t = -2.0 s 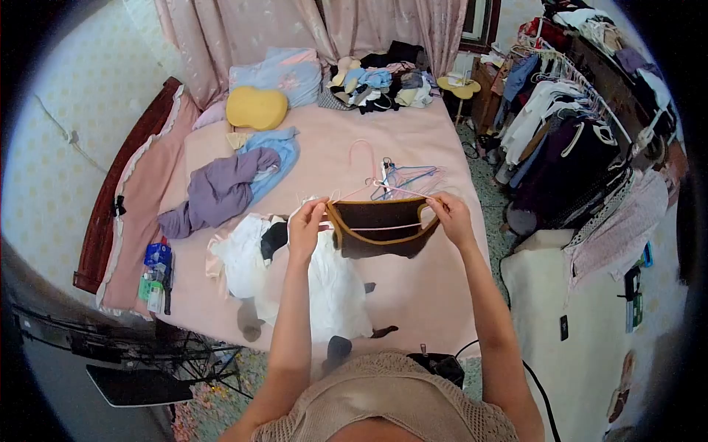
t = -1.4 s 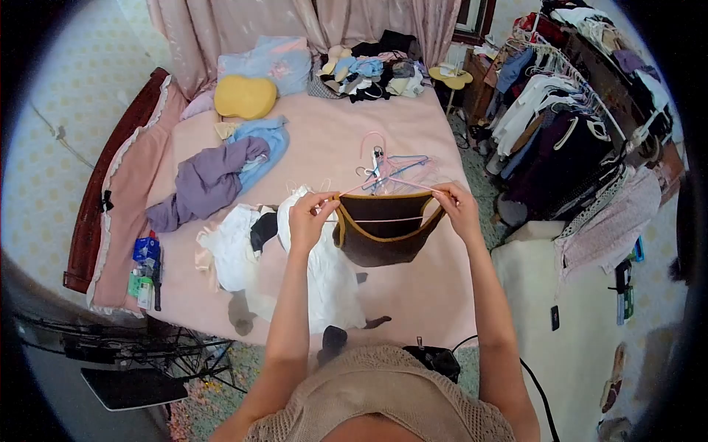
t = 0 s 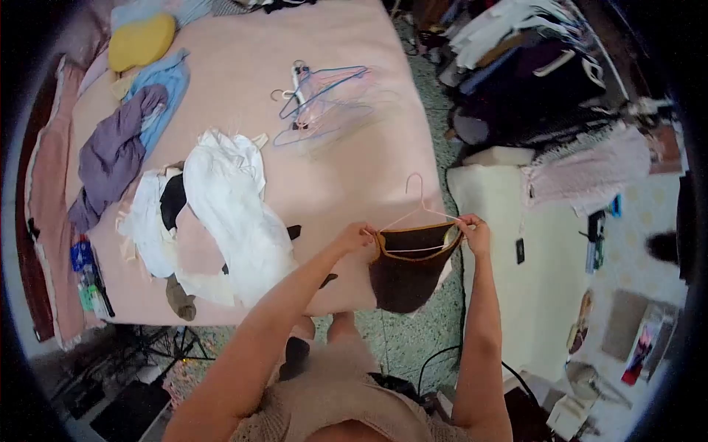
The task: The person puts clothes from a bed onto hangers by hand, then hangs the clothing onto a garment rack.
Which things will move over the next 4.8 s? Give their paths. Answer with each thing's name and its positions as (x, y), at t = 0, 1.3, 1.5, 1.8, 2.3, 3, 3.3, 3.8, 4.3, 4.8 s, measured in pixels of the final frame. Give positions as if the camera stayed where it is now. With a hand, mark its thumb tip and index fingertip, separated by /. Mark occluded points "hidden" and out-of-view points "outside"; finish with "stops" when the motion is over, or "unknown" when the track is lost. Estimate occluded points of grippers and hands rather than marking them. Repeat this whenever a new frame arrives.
brown tank top with mustard trim: (409, 271) (390, 255) stops
pink wire hanger: (421, 211) (377, 188) stops
white camisole with thin straps: (252, 249) (254, 238) (250, 234) (249, 245) (241, 258) (253, 264) (270, 256) (188, 327) (188, 359) (281, 263)
left hand: (371, 238)/(377, 233) (227, 194)/(221, 186) (222, 194)/(219, 190) (216, 232)/(218, 222) (221, 240)/(225, 237) (252, 223)/(237, 206) (240, 225)/(237, 227) (115, 204)/(127, 216) (96, 231)/(117, 219) (275, 227)/(283, 225)
right hand: (459, 222)/(461, 221) (323, 199)/(325, 196) (294, 196)/(297, 193) (241, 199)/(249, 186) (233, 228)/(234, 217) (248, 271)/(222, 255) (352, 235)/(328, 203) (385, 153)/(379, 110) (397, 174)/(383, 120) (285, 244)/(280, 215)

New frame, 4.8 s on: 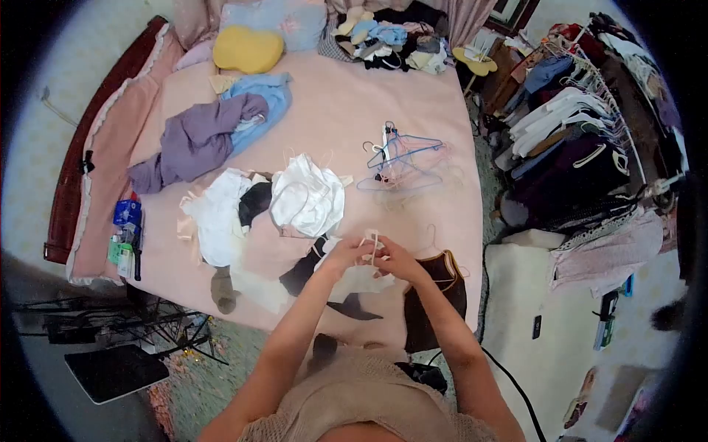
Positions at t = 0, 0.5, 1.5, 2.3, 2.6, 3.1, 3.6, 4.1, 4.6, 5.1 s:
white camisole with thin straps: (365, 276) (370, 240) (367, 231) (370, 236) (363, 248) (335, 263) (358, 278) (350, 284) (351, 289) (359, 296)
light blue wire hanger: (398, 180) (398, 180) (382, 188) (381, 202) (389, 206) (282, 286) (342, 212) (390, 240) (396, 258) (406, 265)
left hand: (372, 246)/(375, 247) (361, 212)/(364, 216) (357, 208)/(360, 212) (359, 219)/(361, 225) (363, 233)/(363, 238) (378, 253)/(377, 254) (369, 234)/(376, 235) (309, 217)/(321, 207) (317, 231)/(323, 217) (338, 253)/(337, 244)
right hand: (374, 262)/(372, 240) (389, 206)/(391, 203) (404, 181)/(405, 173) (402, 201)/(401, 195) (409, 201)/(408, 198) (343, 242)/(332, 239) (381, 234)/(374, 229) (431, 238)/(421, 227) (433, 263)/(421, 251) (442, 262)/(432, 251)

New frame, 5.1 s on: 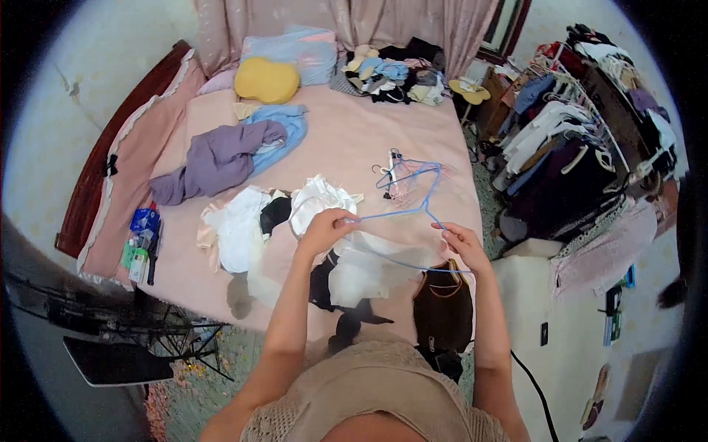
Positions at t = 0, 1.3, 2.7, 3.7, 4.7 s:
white camisole with thin straps: (376, 269) (386, 262) (449, 322) (430, 307) (434, 310)
light blue wire hanger: (415, 234) (415, 207) (473, 260) (438, 259) (436, 253)
dusty pink camisole: (287, 256) (287, 256) (287, 256) (287, 256) (303, 248)
left hand: (358, 231)/(357, 225) (353, 206)/(353, 204) (434, 314)/(433, 314) (380, 283)/(376, 278) (296, 227)/(294, 232)
right hand: (444, 234)/(436, 227) (462, 214)/(464, 216) (503, 261)/(504, 265) (451, 268)/(457, 258) (340, 260)/(339, 245)

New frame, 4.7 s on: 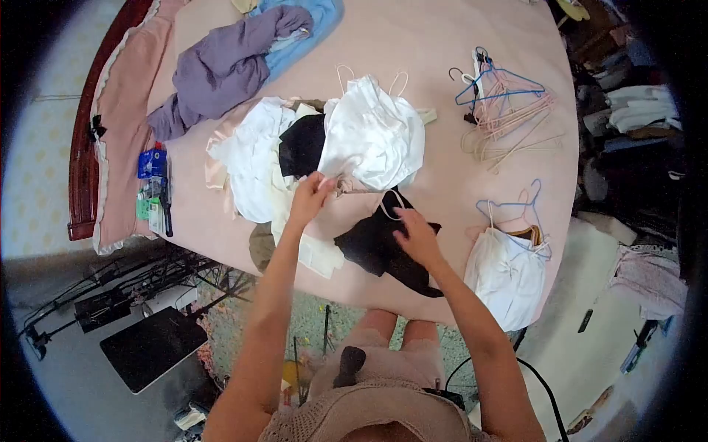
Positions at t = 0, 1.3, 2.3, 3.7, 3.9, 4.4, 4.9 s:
dusty pink camisole: (343, 208) (420, 264) (422, 269) (485, 235) (476, 265) (442, 237) (410, 208)
left hand: (331, 182)/(329, 186) (274, 252)/(296, 222) (308, 250)/(323, 247) (395, 254)/(405, 248) (434, 278)/(444, 270) (467, 280)/(475, 267) (421, 245)/(428, 243)
right hand: (399, 232)/(399, 210) (484, 267)/(492, 269) (541, 264)/(534, 265) (585, 295)/(585, 270) (567, 305)/(566, 276) (469, 283)/(465, 258) (419, 265)/(416, 244)

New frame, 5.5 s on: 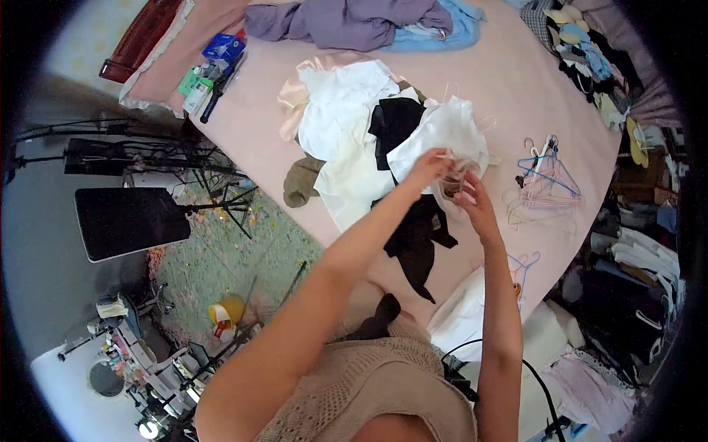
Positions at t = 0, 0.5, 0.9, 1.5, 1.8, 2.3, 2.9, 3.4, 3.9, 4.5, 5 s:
dusty pink camisole: (454, 182) (496, 189) stops
black garment: (415, 230) (410, 229) (412, 229) (420, 230) (423, 216) (403, 252) (421, 229) (443, 261) (470, 262) (446, 268) (450, 228)
left hand: (448, 162)/(450, 153) (390, 224)/(382, 208) (400, 234)/(400, 220) (408, 222)/(410, 218) (418, 298)/(422, 297) (415, 236)/(425, 224) (406, 193)/(428, 200) (430, 259)/(444, 253) (454, 253)/(464, 224) (449, 243)/(449, 233) (424, 203)/(424, 195)
right hand: (459, 195)/(469, 172) (450, 248)/(451, 239) (448, 275)/(448, 267) (436, 276)/(436, 271) (441, 255)/(427, 256) (395, 307)/(402, 310) (403, 309)/(402, 302) (474, 265)/(460, 251) (460, 284)/(464, 280) (468, 290)/(471, 280) (493, 233)/(500, 226)

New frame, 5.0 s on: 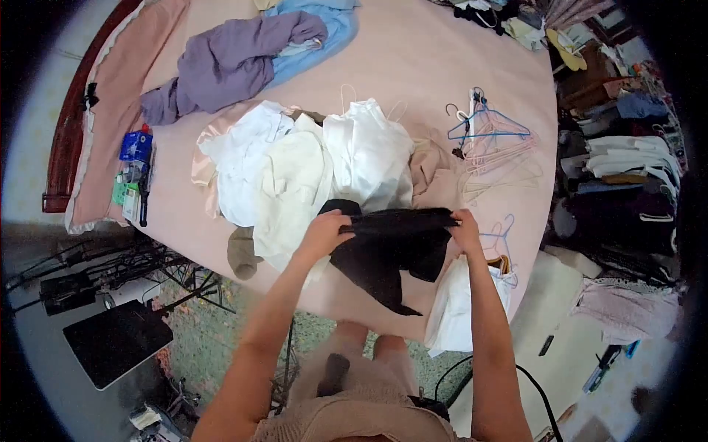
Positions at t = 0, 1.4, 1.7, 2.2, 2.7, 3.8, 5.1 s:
dusty pink camisole: (431, 171) (431, 171) (431, 171) (431, 171) (431, 171) (379, 193) (375, 198)
black garment: (393, 245) (371, 202) (372, 202) (374, 253) (375, 278) (373, 266) (382, 256)
white satin camisole: (368, 155) (368, 155) (369, 124) (372, 167) (384, 207) hidden hidden
cream blouse: (292, 188) (292, 188) (292, 188) (292, 188) (292, 188) (292, 188) (308, 209)
left hand: (350, 236)/(347, 226) (322, 173)/(324, 170) (344, 176)/(339, 169) (337, 228)/(347, 214) (364, 243)/(372, 230) (350, 234)/(347, 229) (276, 225)/(282, 221)
right hand: (446, 226)/(451, 215) (394, 153)/(403, 149) (374, 173)/(374, 155) (373, 235)/(375, 231) (372, 270)/(362, 260) (375, 217)/(371, 210) (344, 274)/(332, 250)

